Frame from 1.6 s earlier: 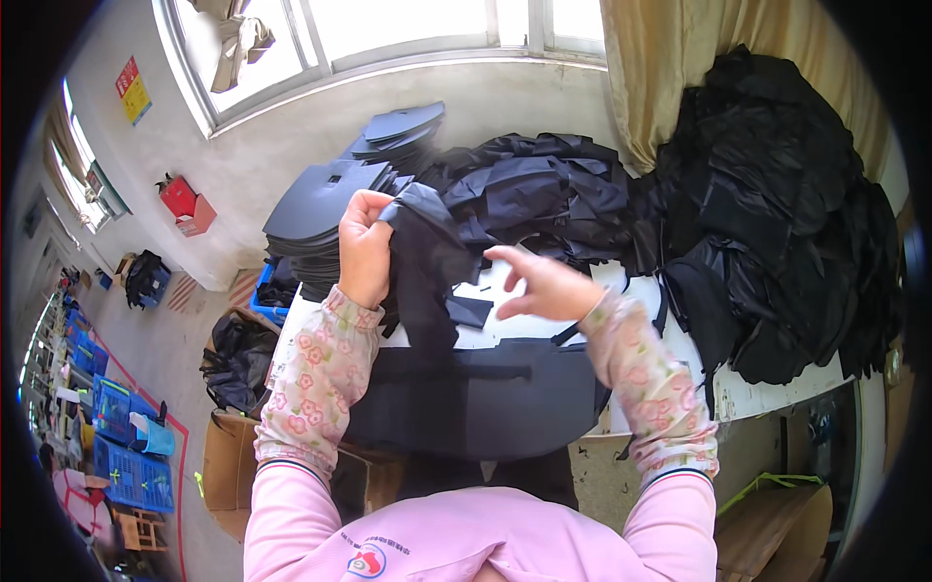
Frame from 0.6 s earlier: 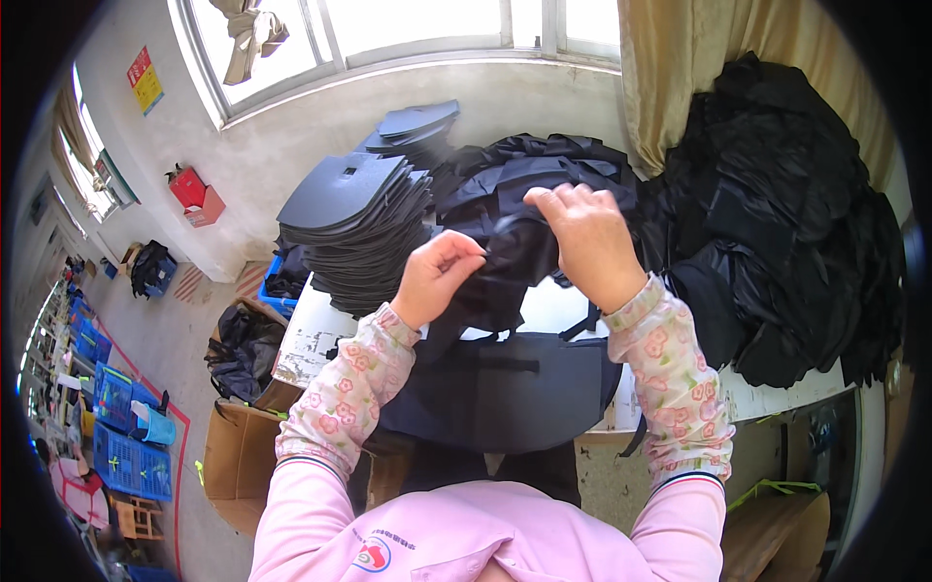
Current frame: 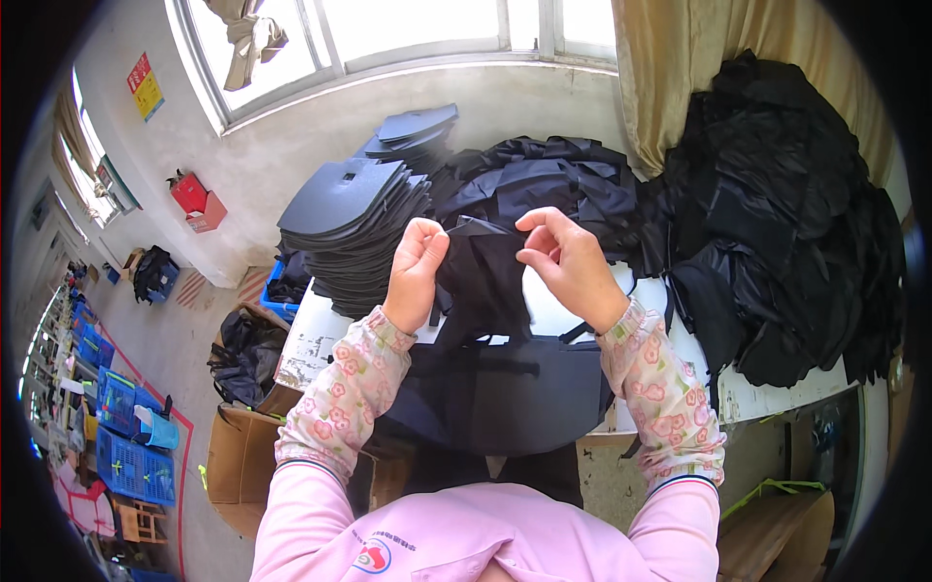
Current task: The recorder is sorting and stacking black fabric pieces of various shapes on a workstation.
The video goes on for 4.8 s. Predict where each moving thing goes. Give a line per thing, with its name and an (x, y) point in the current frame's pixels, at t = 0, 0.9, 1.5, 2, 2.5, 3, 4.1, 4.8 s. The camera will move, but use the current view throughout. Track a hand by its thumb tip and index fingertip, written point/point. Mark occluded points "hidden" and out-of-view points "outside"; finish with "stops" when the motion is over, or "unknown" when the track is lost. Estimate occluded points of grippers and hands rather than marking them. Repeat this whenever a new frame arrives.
long black fabric piece with strap: (481, 288) (444, 386) (436, 438) (462, 398) (466, 403) (440, 397) stops
dark gray foam panel with hole: (338, 196) (338, 196) (338, 196) (338, 196) (338, 196) (338, 196) (343, 194) (331, 168)
left hand: (451, 238)/(448, 242) (473, 377)/(455, 346) (314, 405)/(313, 395) (362, 370)/(353, 365) (337, 361)/(335, 353) (419, 324)/(411, 305) (341, 228)/(341, 211) (297, 234)/(297, 199)
right hand: (520, 256)/(525, 222) (473, 385)/(480, 375) (574, 490)/(566, 472) (576, 367)/(572, 356) unknown

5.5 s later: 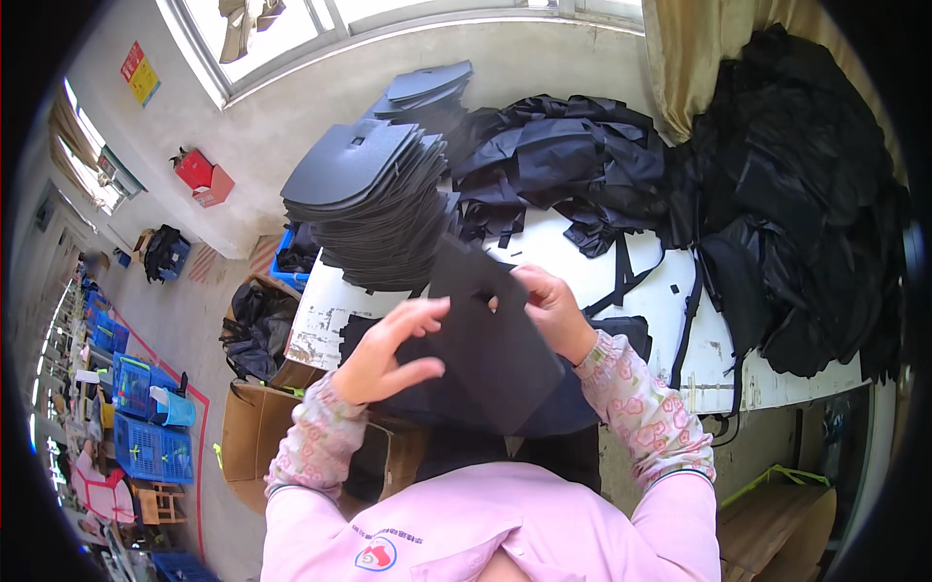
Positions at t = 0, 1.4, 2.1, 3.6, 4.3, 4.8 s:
dark gray foam panel with hole: (492, 335) (535, 377) (537, 374) (558, 384) (558, 384) hidden
long black fabric piece with strap: hidden hidden hidden (558, 206) (465, 281) (473, 392)
left hand: (444, 367)/(449, 309) (533, 354)/(552, 323) (536, 333)/(560, 284) (559, 214)/(555, 198) (342, 265)/(348, 242) (336, 367)/(333, 358)
right hand: (503, 298)/(499, 290) (567, 356)/(549, 307) (572, 347)/(561, 303) (637, 126)/(630, 105) (640, 322)/(628, 307) (609, 368)/(601, 351)

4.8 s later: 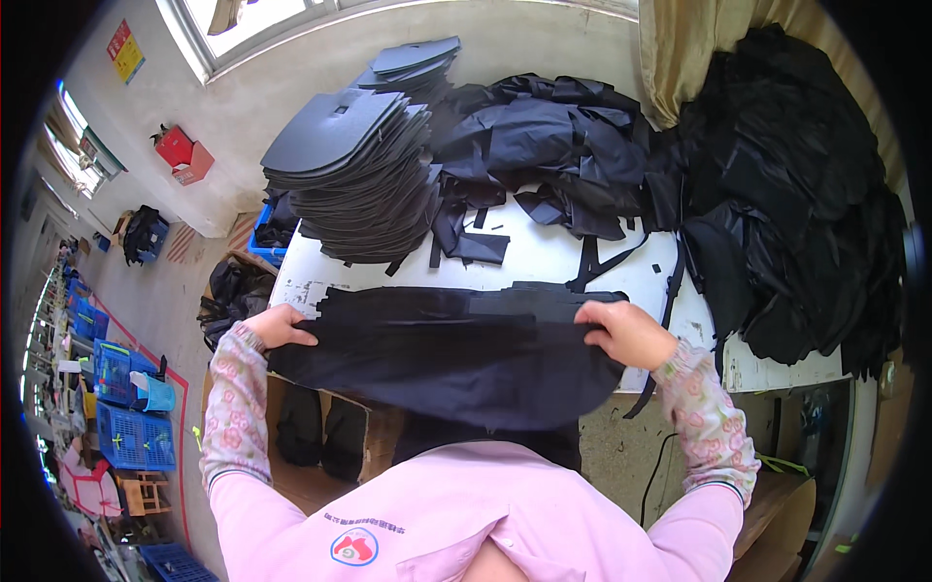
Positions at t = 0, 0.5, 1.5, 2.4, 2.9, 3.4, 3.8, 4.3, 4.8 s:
long black fabric piece with strap: (451, 367) (457, 349) (429, 355) stops
dark gray foam panel with hole: (329, 132) (329, 132) (325, 128) (398, 226) (479, 292) (435, 304) (520, 351) (510, 362) (496, 373)
left hand: (313, 343)/(309, 334) (332, 332)/(328, 322) (337, 143)/(313, 130) (333, 289)/(339, 263) (417, 344)/(419, 270) (428, 287)/(430, 278) (216, 283)/(215, 289) (478, 350)/(466, 332) (383, 326)/(370, 328)
right hand: (590, 344)/(582, 327) (538, 387)/(515, 336) (443, 282)/(436, 279) (472, 237)/(475, 229) (473, 267)/(470, 255) (484, 314)/(460, 277) (554, 312)/(536, 284) (525, 329)/(520, 293) (531, 348)/(533, 312)

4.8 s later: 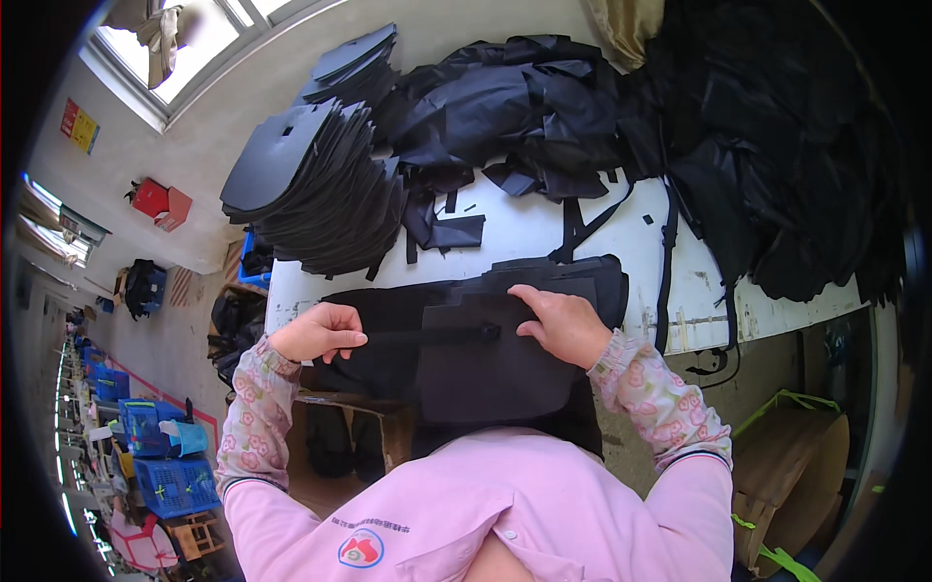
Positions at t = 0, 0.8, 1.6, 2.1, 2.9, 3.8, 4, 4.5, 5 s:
dark gray foam panel with hole: (495, 361) (504, 355) (519, 358) (515, 340) (519, 345) (517, 350) (507, 349) (499, 370) (499, 373)
left hand: (367, 337)/(356, 340) (486, 327)/(492, 284) (475, 339)/(488, 322) (490, 309)/(487, 287) (493, 312)/(487, 321) (484, 326)/(500, 287) (486, 330)/(503, 290) (484, 343)/(489, 320) (481, 346)/(488, 321)
right hand: (525, 331)/(521, 293) (533, 317)/(518, 291) (538, 312)/(541, 311) (556, 289)/(563, 298) (558, 320)/(578, 296) (582, 285)/(570, 281) (581, 313)/(575, 294) (561, 347)/(571, 322) (554, 319)/(565, 311)

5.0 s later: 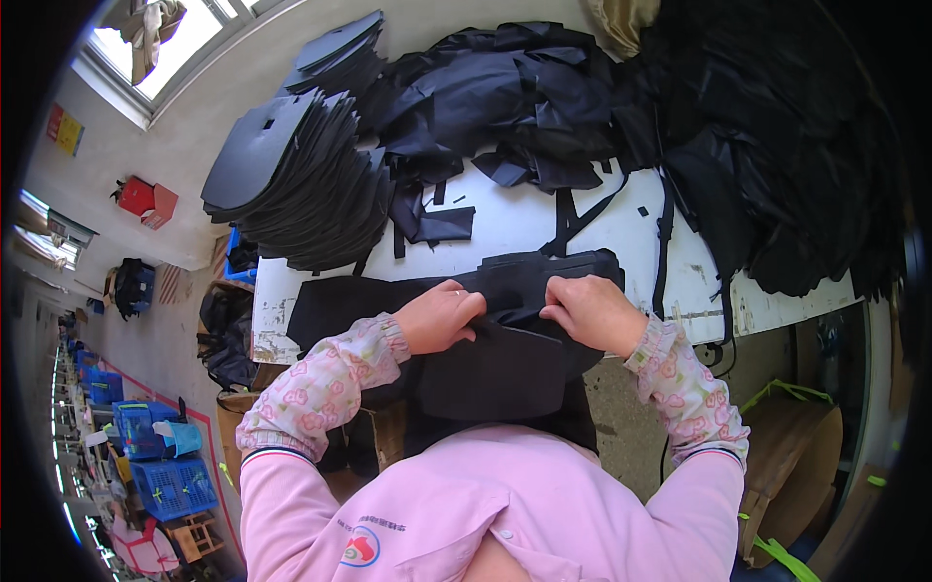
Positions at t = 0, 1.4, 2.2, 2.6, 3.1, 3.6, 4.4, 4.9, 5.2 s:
dark gray foam panel with hole: (492, 371) (503, 334) stops
long black fabric piece with strap: hidden (430, 221) (430, 221) (412, 126) (315, 133) (307, 161) (367, 370) (457, 353) (470, 352)
left hand: (473, 342)/(479, 316) (371, 335)/(377, 324) (418, 238)/(420, 234) (383, 148)/(394, 131) (196, 146)/(208, 125) (420, 198)/(412, 163) (266, 375)/(272, 358) (406, 322)/(385, 270) (406, 298)/(412, 281)
right hand: (547, 314)/(558, 305) (519, 357)/(505, 304) (499, 304)/(486, 270) (525, 242)/(517, 183) (475, 188)/(476, 183) (459, 207)/(455, 193) (530, 411)/(526, 393) (435, 403)/(435, 359) (480, 428)/(484, 384)

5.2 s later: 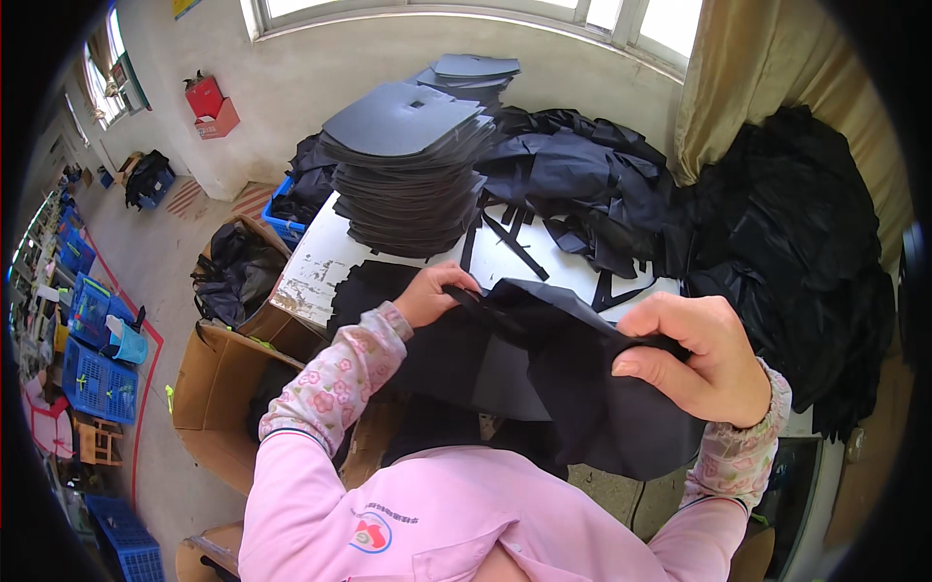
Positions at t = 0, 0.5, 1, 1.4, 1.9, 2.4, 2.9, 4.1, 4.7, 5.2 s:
long black fabric piece with strap: (561, 349) (487, 356) (452, 370) (458, 371) (477, 346) (480, 344) (483, 344) (466, 346) stops
dark gray foam panel with hole: (400, 119) (400, 119) (400, 119) (400, 119) (400, 119) (400, 119) (400, 119) (403, 121) (494, 200) (523, 315)
left hand: (464, 306)/(478, 294) (354, 300)/(352, 285) (313, 323)/(318, 310) (301, 333)/(303, 327) (374, 294)/(372, 290) (376, 284)/(375, 283) (369, 275)/(366, 281) (408, 172)/(399, 138) (401, 249)/(407, 216) (475, 383)/(512, 331)
right hand: (620, 371)/(630, 342) (621, 378)/(630, 358) (567, 382)/(575, 368) (575, 419)/(577, 403) (588, 344)/(591, 332) (564, 347)/(562, 330) (569, 352)/(561, 330) (512, 307)/(505, 302) (537, 260)/(545, 262) (532, 290)/(530, 275)

